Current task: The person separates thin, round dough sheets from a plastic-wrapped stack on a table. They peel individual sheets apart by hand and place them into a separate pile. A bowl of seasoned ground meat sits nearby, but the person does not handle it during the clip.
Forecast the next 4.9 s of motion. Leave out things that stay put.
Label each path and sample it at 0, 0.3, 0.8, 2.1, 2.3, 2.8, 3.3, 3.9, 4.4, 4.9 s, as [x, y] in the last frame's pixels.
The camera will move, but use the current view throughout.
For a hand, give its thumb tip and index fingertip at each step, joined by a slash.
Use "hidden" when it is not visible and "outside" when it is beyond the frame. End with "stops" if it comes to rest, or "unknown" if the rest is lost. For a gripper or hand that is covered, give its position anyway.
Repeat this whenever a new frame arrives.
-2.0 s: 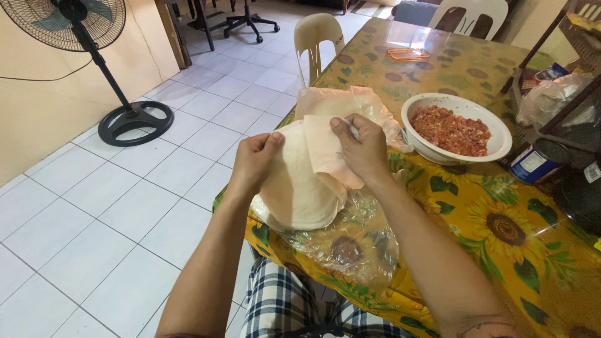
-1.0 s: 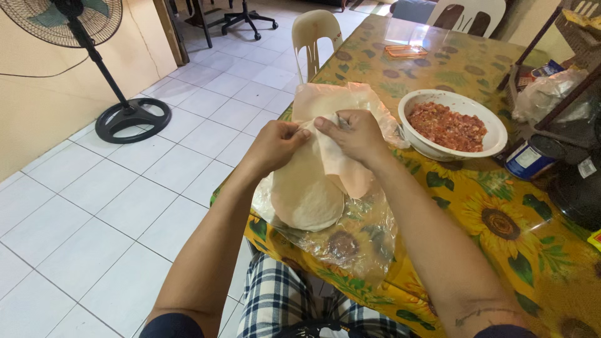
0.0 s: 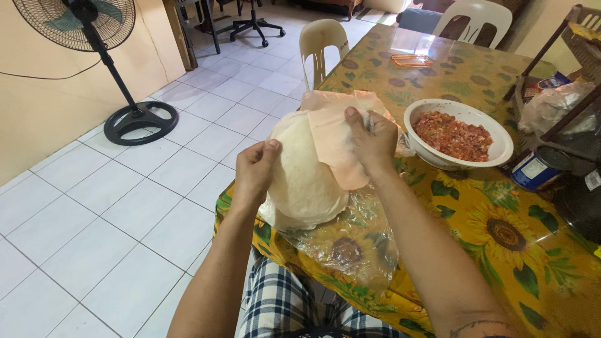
single thin dough sheet: [335, 146] [340, 141] [364, 141] [421, 109] [390, 115] [349, 123] [340, 119] hidden hidden hidden
small stack of round dough sheets: [302, 171] [300, 168] [302, 169] [298, 204] [298, 204] [298, 204] [298, 204] [306, 197] [309, 194] [313, 185]
translucent pink plastic bag: [349, 102] [349, 102] [349, 102] [346, 109] [343, 100] [351, 91] [346, 92] [344, 118] stops
left hand: [275, 140]/[284, 148] [266, 142]/[278, 147] [264, 144]/[276, 150] [340, 135]/[344, 123] [338, 101]/[354, 86] [326, 98]/[362, 72] [334, 101]/[367, 90] [298, 199]/[268, 172] [298, 166]/[302, 158] [293, 166]/[298, 153]
right hand: [349, 109]/[352, 129] [362, 105]/[361, 121] [394, 99]/[392, 102] [447, 80]/[424, 80] [404, 91]/[386, 87] [356, 101]/[354, 96] [343, 121]/[341, 116] [322, 205]/[328, 169] [342, 194]/[348, 148] [349, 168]/[342, 156]

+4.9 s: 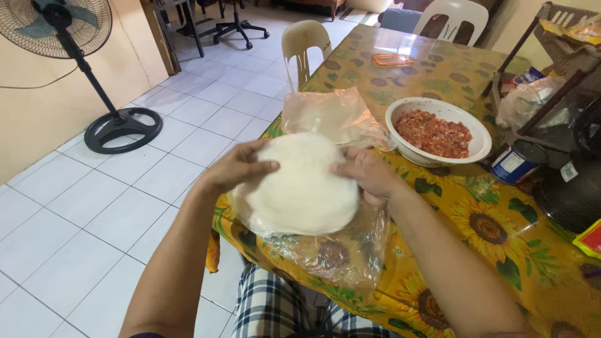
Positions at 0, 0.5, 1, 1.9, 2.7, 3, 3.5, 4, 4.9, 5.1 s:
small stack of round dough sheets: [300, 184] [282, 188] [279, 201] [277, 207] [278, 208] [276, 209] [280, 210] [280, 205] [290, 212] [290, 213]
left hand: [279, 166]/[284, 153] [285, 155]/[288, 139] [313, 198]/[300, 198] [296, 190]/[294, 192] [287, 196]/[291, 191] [295, 211]/[294, 195] [293, 205]/[296, 198] [299, 209]/[298, 202] [312, 182]/[300, 169] [306, 174]/[304, 174]
right hand: [333, 165]/[326, 155] [328, 173]/[323, 174] [316, 188]/[310, 184] [301, 208]/[299, 183] [299, 217]/[292, 182] [301, 216]/[295, 182] [310, 208]/[307, 198] [307, 208]/[310, 204] [326, 196]/[320, 179] [327, 209]/[320, 194]

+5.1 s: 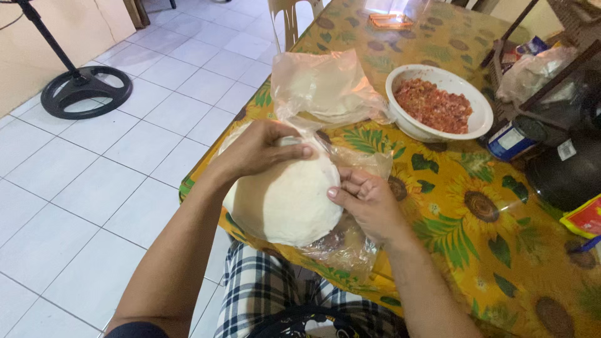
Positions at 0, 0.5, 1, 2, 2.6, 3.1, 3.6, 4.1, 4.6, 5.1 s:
small stack of round dough sheets: [285, 191] [286, 188] [279, 174] [273, 169] [271, 165] [266, 160] [259, 178] stops
left hand: [310, 153]/[306, 152] [302, 150]/[302, 155] [277, 121]/[281, 125] [269, 118]/[274, 123] [268, 112]/[272, 119] [282, 107]/[281, 103] [286, 162]/[289, 174] [290, 166]/[290, 176] [274, 152]/[281, 161] [270, 153]/[281, 162]
right hand: [330, 191]/[323, 174] [344, 181]/[332, 180] [323, 181]/[315, 163] [319, 141]/[316, 143] [324, 150]/[320, 153] [315, 148]/[310, 152] [300, 158]/[298, 167] [296, 167]/[296, 169] [285, 161]/[281, 154] [286, 161]/[281, 153]

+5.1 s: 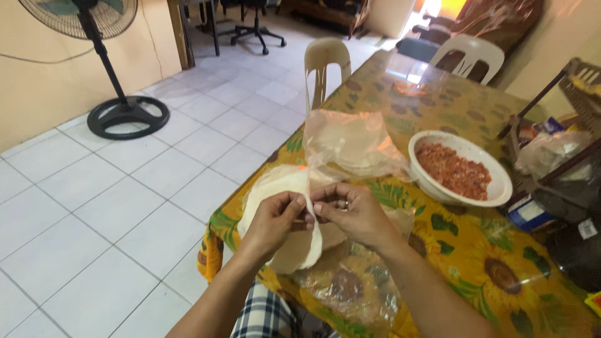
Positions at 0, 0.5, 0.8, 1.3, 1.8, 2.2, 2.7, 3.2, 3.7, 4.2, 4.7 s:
small stack of round dough sheets: [285, 221] [281, 219] [285, 218] [288, 223] [283, 230] [284, 230] [286, 235] [284, 235] [287, 239] [286, 242] [297, 242]
left hand: [302, 198]/[310, 207] [296, 204]/[306, 212] [289, 202]/[298, 208] [277, 203]/[285, 208] [289, 213]/[299, 221] [307, 223]/[314, 231] [316, 233]/[315, 236] [313, 227]/[313, 236] [314, 225]/[307, 233] [313, 221]/[307, 229] [317, 219]/[311, 224]
right hand: [317, 207]/[312, 199] [308, 227]/[308, 203] [303, 244]/[306, 211] [291, 270]/[288, 239] [311, 233]/[311, 230] [317, 234]/[318, 228] [328, 236]/[329, 232] [325, 233]/[324, 237] [317, 226]/[319, 217] [322, 224]/[323, 223] [326, 220]/[326, 220]

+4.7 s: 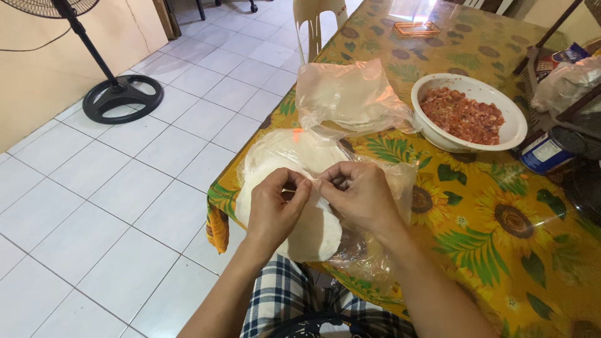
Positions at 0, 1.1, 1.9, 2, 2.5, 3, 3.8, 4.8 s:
small stack of round dough sheets: [291, 207] [296, 183] [297, 187] [294, 188] [298, 188] [301, 187] [301, 185] [299, 190]
left hand: [308, 182]/[303, 187] [319, 152]/[311, 156] [325, 173]/[316, 179] [327, 173]/[317, 178] [333, 174]/[328, 176] [334, 173]/[327, 174] [335, 173]/[330, 174] [328, 173]/[327, 174]
right hand: [319, 182]/[320, 181] [332, 154]/[329, 150] [339, 173]/[337, 175] [337, 175]/[336, 175] [344, 177]/[346, 177] [343, 175]/[341, 169] [344, 180]/[344, 166] [339, 176]/[337, 175]

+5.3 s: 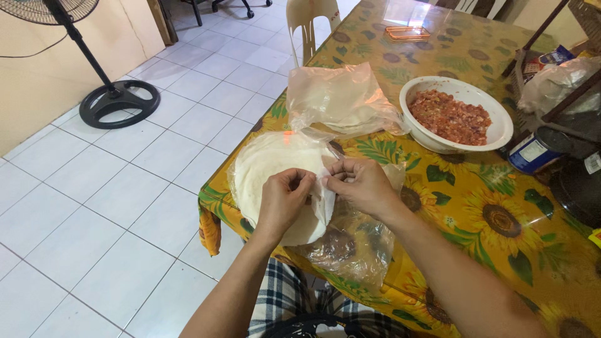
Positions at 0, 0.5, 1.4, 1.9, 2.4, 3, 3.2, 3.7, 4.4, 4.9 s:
left hand: [312, 176]/[314, 182] [317, 180]/[313, 178] [312, 184]/[311, 190] [318, 194]/[318, 200] [317, 195]/[315, 201] [310, 194]/[307, 200] [311, 192]/[309, 200] [317, 184]/[307, 191] [310, 182]/[303, 192] [316, 188]/[306, 206]
right hand: [325, 181]/[326, 177] [326, 184]/[324, 179] [324, 189]/[318, 178] [324, 192]/[321, 177] [324, 196]/[328, 171] [325, 192]/[327, 172] [324, 190]/[326, 171] [325, 188]/[325, 168] [322, 188]/[320, 170] [319, 187]/[323, 165]

